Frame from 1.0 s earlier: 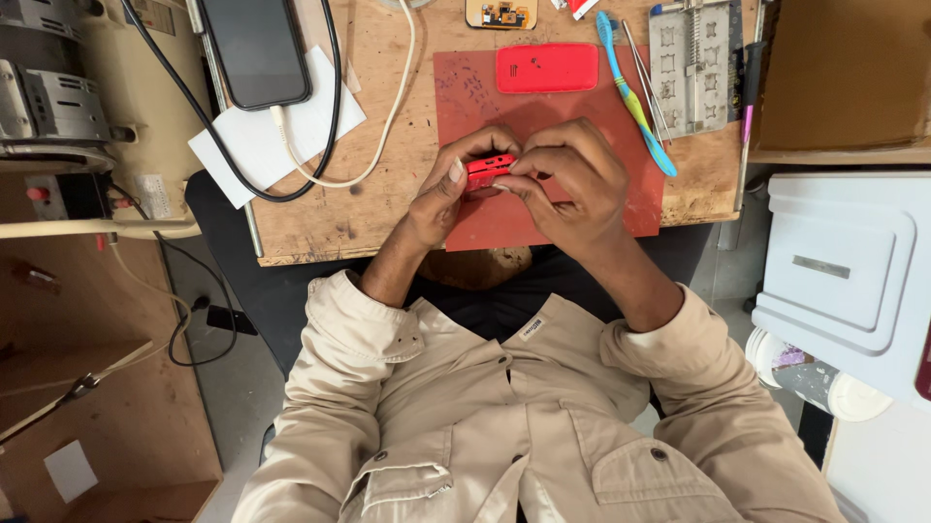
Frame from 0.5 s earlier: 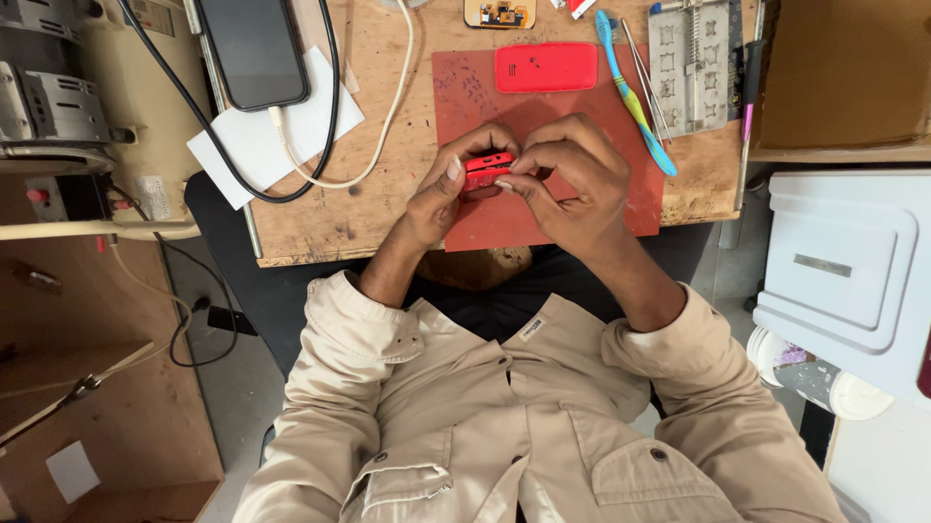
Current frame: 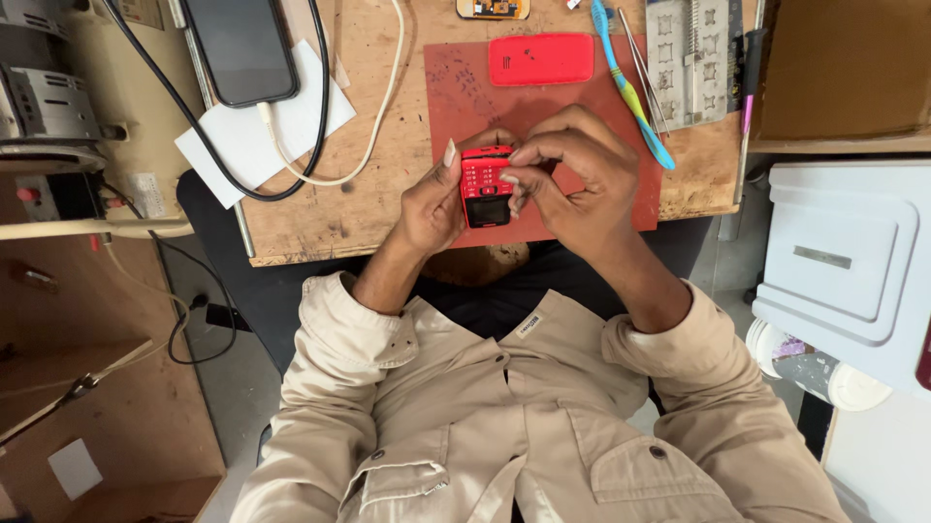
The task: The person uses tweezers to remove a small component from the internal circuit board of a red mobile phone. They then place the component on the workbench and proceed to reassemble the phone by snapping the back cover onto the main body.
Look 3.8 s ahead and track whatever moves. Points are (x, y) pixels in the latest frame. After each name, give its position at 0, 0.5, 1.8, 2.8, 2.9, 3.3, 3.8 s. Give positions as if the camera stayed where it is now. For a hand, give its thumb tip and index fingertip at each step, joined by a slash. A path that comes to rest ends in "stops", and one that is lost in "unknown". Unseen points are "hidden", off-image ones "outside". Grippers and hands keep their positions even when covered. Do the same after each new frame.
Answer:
red keypad mobile phone: (486, 187) (487, 192) (485, 178) (479, 146) (481, 147) (542, 139) (472, 154)
left hand: (444, 143)/(520, 145) (445, 144)/(524, 152) (468, 166)/(467, 169) (427, 133)/(421, 124) (428, 135)/(423, 125) (483, 159)/(478, 136) (481, 170)/(469, 139)
right hand: (506, 164)/(519, 156) (507, 166)/(521, 159) (488, 188)/(505, 152) (503, 172)/(510, 134) (506, 173)/(515, 135) (534, 142)/(558, 118) (506, 182)/(520, 141)

